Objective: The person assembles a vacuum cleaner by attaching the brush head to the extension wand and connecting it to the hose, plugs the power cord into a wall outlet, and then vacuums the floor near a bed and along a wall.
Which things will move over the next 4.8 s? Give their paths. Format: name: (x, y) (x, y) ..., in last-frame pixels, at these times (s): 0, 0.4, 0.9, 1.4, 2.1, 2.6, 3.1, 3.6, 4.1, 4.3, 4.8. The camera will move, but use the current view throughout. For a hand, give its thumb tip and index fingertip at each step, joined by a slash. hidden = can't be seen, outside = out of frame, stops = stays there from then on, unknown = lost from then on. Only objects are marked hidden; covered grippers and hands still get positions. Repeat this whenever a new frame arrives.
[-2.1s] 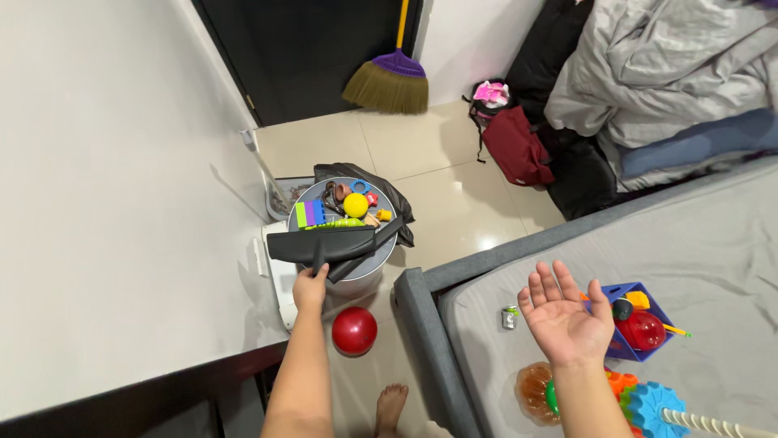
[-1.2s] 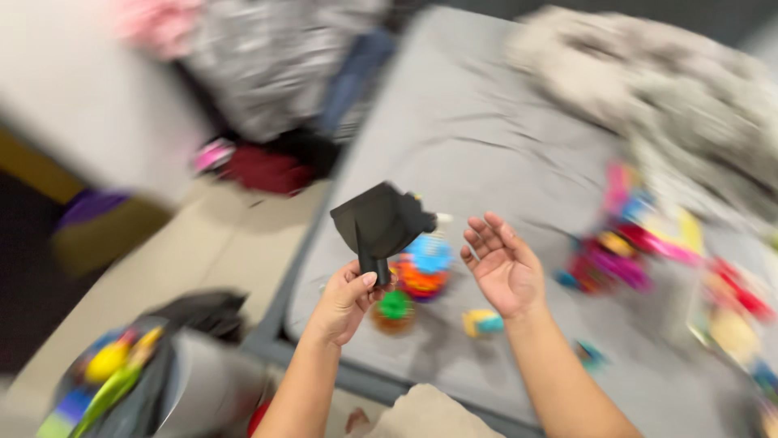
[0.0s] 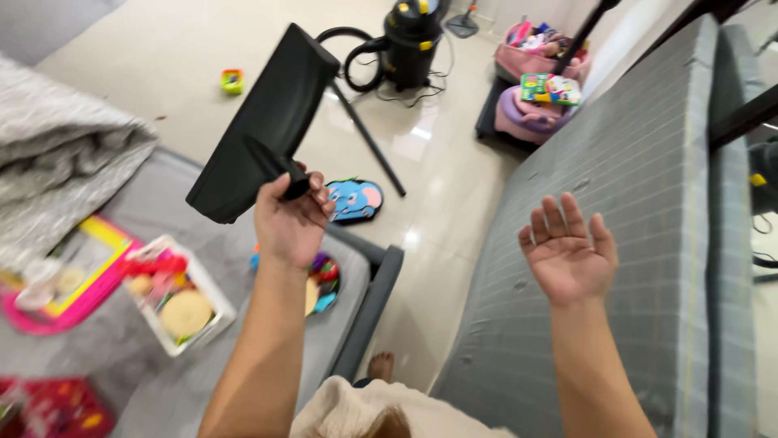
black vacuum brush head: (264, 128) (338, 46) (251, 107) (321, 174) (333, 138) (332, 132) (357, 125) (357, 128) (396, 140) (393, 141) (343, 133)
blue elephant bag: (353, 200) (353, 200) (353, 200) (353, 200) (347, 218) (384, 85) (513, 65) (552, 89) hidden hidden hidden
left hand: (284, 176)/(300, 171) (360, 80)/(366, 79) (292, 115)/(286, 116) (341, 160)/(346, 161) (350, 135)/(354, 138) (353, 133)/(355, 134) (376, 131)/(377, 132) (377, 134)/(377, 138) (415, 139)/(417, 144) (411, 135)/(411, 141) (362, 127)/(370, 136)
right hand: (598, 218)/(569, 196) (617, 122)/(595, 111) (452, 73)/(442, 76) (381, 154)/(380, 152) (364, 192)/(367, 194) (399, 92)/(400, 87) (519, 88)/(531, 84) (556, 100)/(556, 102) (446, 97)/(439, 104) (421, 95)/(419, 100) (399, 54)/(398, 60)

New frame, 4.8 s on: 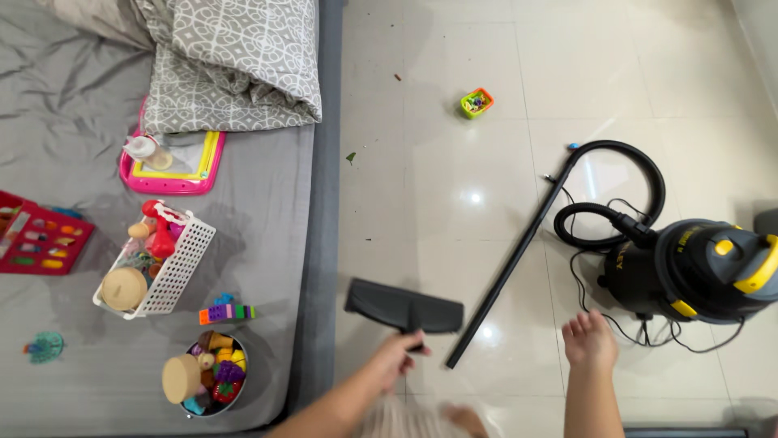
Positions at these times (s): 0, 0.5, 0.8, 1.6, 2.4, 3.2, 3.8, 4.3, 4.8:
black vacuum brush head: (404, 308) (383, 216) (401, 168) (401, 93) (405, 109) (406, 51) (279, 213) (274, 314) (198, 311)
small green and orange toy basket: (475, 102) (475, 102) (475, 102) (475, 102) (488, 109) outside (342, 93) (295, 181) (282, 246)
left hand: (421, 333)/(422, 345) (397, 223)/(401, 237) (417, 169)/(423, 181) (416, 95)/(419, 102) (425, 110)/(421, 119) (427, 51)/(430, 56) (316, 193)/(310, 190) (292, 270)/(284, 276) (226, 279)/(225, 277)
right hand: (595, 310)/(589, 310) (602, 201)/(595, 199) (574, 112)/(568, 114) (503, 89)/(501, 93) (488, 125)/(491, 127) outside (362, 108)/(357, 110) (317, 186)/(314, 188) (306, 245)/(305, 246)

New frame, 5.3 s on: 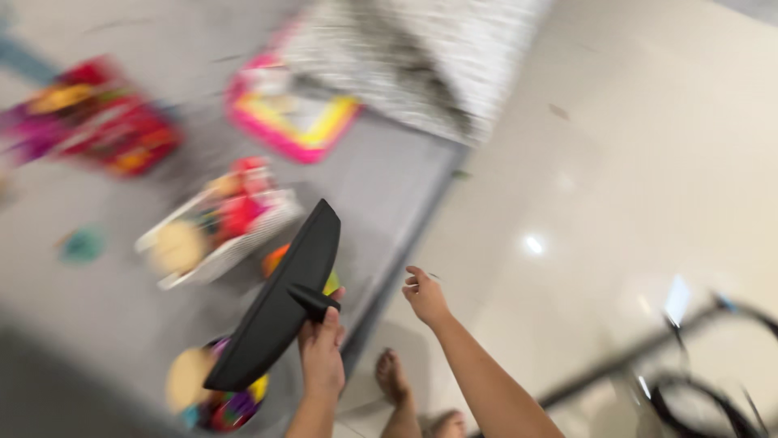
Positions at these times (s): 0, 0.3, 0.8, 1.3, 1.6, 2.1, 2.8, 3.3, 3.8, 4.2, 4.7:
black vacuum brush head: (280, 298) (438, 294) (484, 332) (476, 309) (498, 311) outside outside outside outside outside hidden
black vacuum extension wand: (608, 365) (608, 365) (608, 365) (572, 376) (635, 374) outside outside outside outside outside (761, 250)
black flexible vacuum hose: (693, 387) (693, 387) (693, 387) (693, 387) outside outside outside outside outside outside outside
small blue toy ball: (723, 302) (723, 302) (723, 302) (723, 302) (723, 302) (723, 302) (723, 302) (723, 302) (723, 302) (723, 302) (669, 330)
left hand: (331, 310)/(327, 293) (469, 333)/(467, 331) (501, 363)/(500, 366) (490, 340)/(489, 333) (509, 337)/(512, 330) outside outside outside outside outside (745, 169)/(741, 179)
right hand: (406, 290)/(410, 270) (547, 376)/(555, 367) outside (485, 413)/(491, 408) (586, 409)/(575, 394) outside outside outside outside (760, 346)/(771, 341) (672, 329)/(672, 326)

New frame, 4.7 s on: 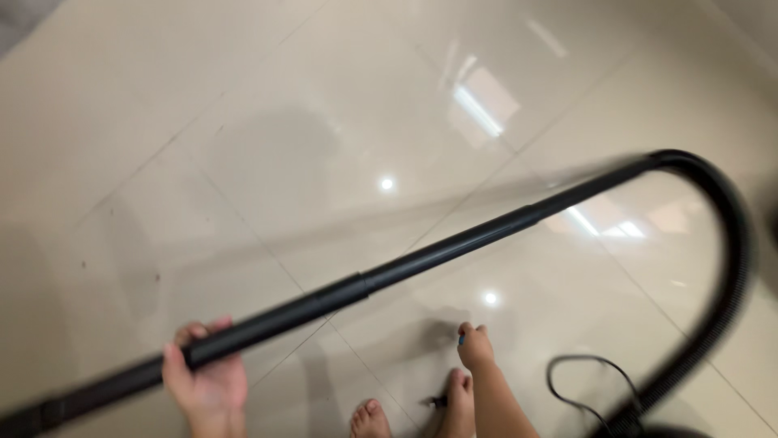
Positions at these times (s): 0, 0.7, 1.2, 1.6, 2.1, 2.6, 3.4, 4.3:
black vacuum extension wand: (359, 286) (652, 397) outside hidden hidden hidden hidden outside
black flexible vacuum hose: (735, 268) outside outside outside outside outside hidden hidden
small blue toy ball: (462, 339) outside outside outside hidden hidden hidden hidden
left hand: (156, 355)/(191, 339) outside/(418, 433) outside unknown
right hand: (462, 338)/(460, 328) outside outside outside outside outside outside outside

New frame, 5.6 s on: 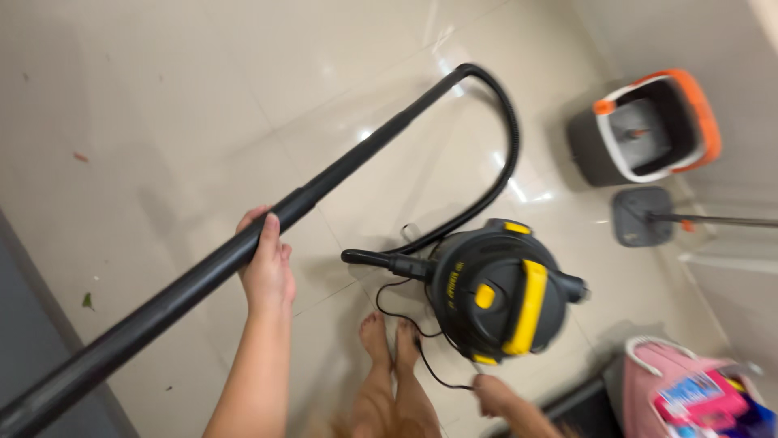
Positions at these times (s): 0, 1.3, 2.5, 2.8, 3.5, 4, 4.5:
black vacuum extension wand: (298, 202) (16, 33) outside outside outside hidden hidden
black flexible vacuum hose: (504, 176) (439, 150) outside hidden hidden hidden hidden
black power cord with plug: (432, 371) outside outside outside outside outside outside
left hand: (271, 214)/(262, 207) outside outside outside outside outside outside
right hand: (473, 395)/(471, 386) outside outside outside outside outside outside

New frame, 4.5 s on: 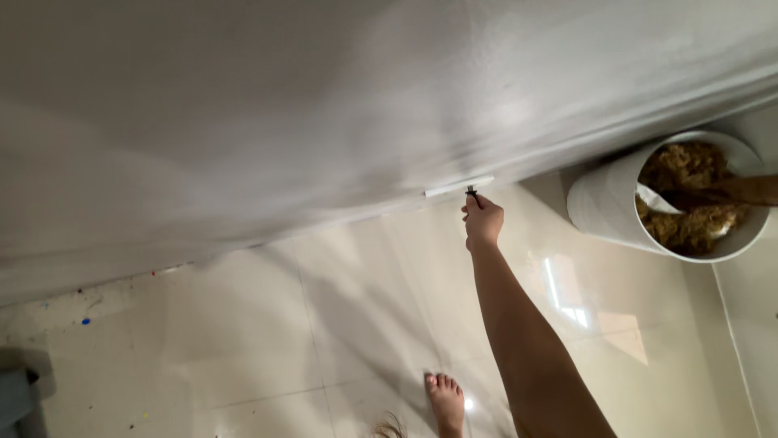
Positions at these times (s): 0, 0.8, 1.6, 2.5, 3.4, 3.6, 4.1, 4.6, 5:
black power cord with plug: (474, 197) (489, 330) outside outside stops
left hand: (277, 403)/(264, 398) outside outside unknown
right hand: (467, 193)/(466, 191) (474, 298)/(486, 279) outside outside outside outside outside outside outside

